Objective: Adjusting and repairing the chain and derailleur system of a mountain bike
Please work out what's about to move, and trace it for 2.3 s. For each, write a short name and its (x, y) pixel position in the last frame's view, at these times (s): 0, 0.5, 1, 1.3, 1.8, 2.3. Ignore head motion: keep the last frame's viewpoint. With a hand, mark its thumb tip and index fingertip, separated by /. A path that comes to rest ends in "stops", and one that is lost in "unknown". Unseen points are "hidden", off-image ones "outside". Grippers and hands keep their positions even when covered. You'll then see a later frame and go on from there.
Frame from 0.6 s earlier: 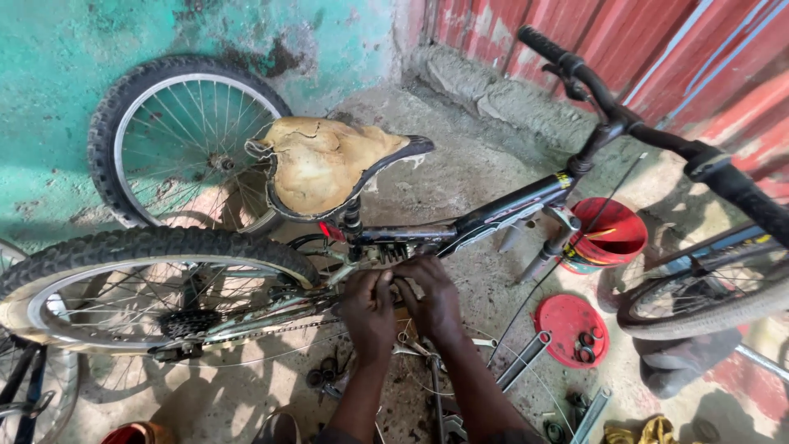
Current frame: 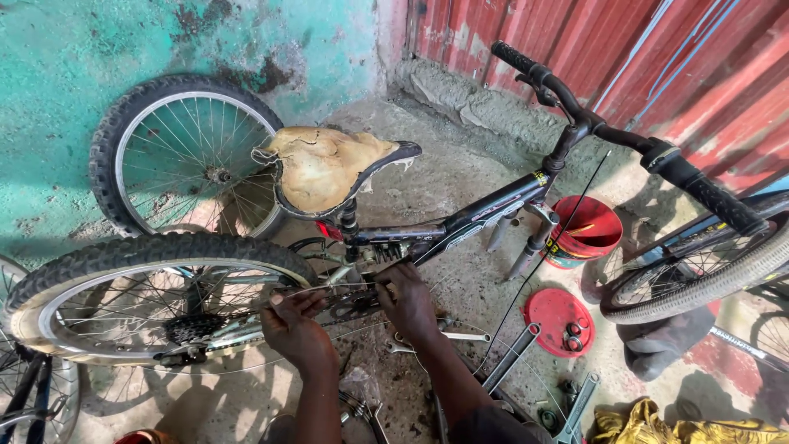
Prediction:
thin gear cable with black housing: (546, 252) (550, 244) (582, 218) (387, 261) (584, 220) (592, 217)
left hand: (274, 298)/(286, 295) (310, 293)/(323, 288) (341, 276)/(346, 274) (254, 274)/(253, 299) (282, 261)/(268, 255) (385, 286)/(387, 280)
right hand: (379, 290)/(381, 284) (375, 292)/(375, 287) (362, 287)/(362, 284) (414, 264)/(414, 261) (374, 282)/(375, 284) (395, 285)/(396, 278)

